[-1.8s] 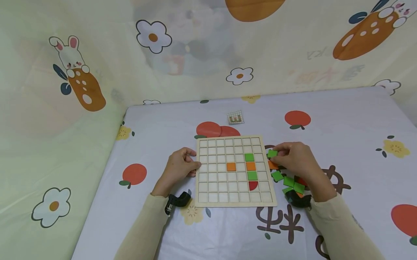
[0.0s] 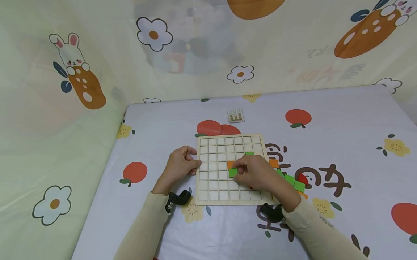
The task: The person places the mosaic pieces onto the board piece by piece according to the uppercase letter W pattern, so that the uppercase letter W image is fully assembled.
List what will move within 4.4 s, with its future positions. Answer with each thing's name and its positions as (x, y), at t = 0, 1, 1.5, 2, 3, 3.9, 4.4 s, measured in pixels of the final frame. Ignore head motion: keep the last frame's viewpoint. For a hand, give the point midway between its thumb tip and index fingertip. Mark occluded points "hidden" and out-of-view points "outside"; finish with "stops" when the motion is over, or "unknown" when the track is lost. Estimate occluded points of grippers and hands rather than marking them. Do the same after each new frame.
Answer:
right hand: (240, 172) (239, 173) (241, 171) (267, 161) (279, 161) (277, 162) (275, 162)

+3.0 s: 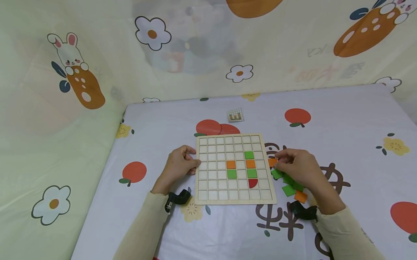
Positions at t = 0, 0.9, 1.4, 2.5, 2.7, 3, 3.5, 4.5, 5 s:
orange square tile: (273, 162) (273, 162) (270, 161) (236, 180) (235, 182) stops
right hand: (278, 160) (277, 161) (274, 162) (243, 180) (242, 181) (241, 182) (240, 182) (270, 173) (282, 173)

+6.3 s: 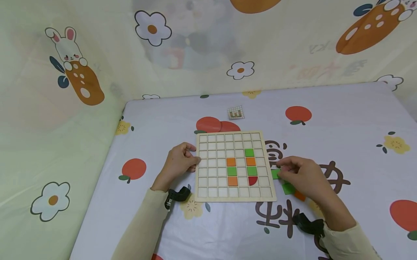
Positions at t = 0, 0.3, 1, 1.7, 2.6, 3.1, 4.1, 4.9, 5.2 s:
green square tile: (276, 173) (276, 173) (275, 171) (248, 177) (243, 180) stops
green square tile: (289, 177) (289, 177) (289, 177) (289, 177) (289, 177) (289, 177) hidden (285, 179) (280, 178)
right hand: (282, 168) (280, 170) (280, 171) (253, 177) (249, 179) (249, 179) (278, 173) (287, 177) (283, 178)

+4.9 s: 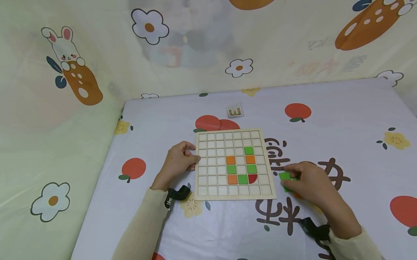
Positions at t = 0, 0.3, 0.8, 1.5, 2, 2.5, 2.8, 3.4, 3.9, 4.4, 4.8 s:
green square tile: (285, 177) (279, 176) (278, 176) (279, 176) (261, 171) (234, 175) (226, 177) (222, 178) stops
right hand: (287, 175) (283, 175) (282, 175) (284, 177) (266, 173) (241, 176) (236, 178) (232, 179) (232, 179) (232, 175) (255, 171)

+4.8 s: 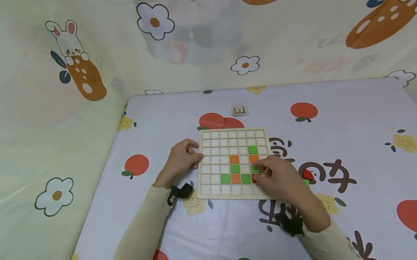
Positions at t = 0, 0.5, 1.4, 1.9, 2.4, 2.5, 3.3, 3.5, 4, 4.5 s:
red quarter-circle tile: (308, 175) (306, 173) (304, 171) (286, 171) (255, 176) (250, 175) (222, 176) (219, 177) (216, 179) (216, 179)
right hand: (259, 171) (297, 169) (304, 171) (288, 169) (261, 171) (257, 171) (227, 169) (224, 169) (219, 171) (217, 172)

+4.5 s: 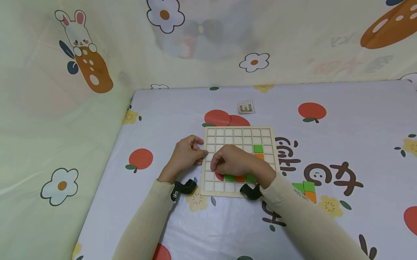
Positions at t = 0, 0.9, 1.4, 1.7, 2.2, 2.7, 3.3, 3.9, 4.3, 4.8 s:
green square tile: (298, 187) (298, 187) (298, 187) (299, 187) (293, 183) (291, 183) (288, 180) (282, 176) (263, 169) (233, 164)
right hand: (222, 169) (260, 168) (305, 182) (304, 185) (296, 183) (294, 183) (292, 175) (289, 176) (271, 170) (241, 166)

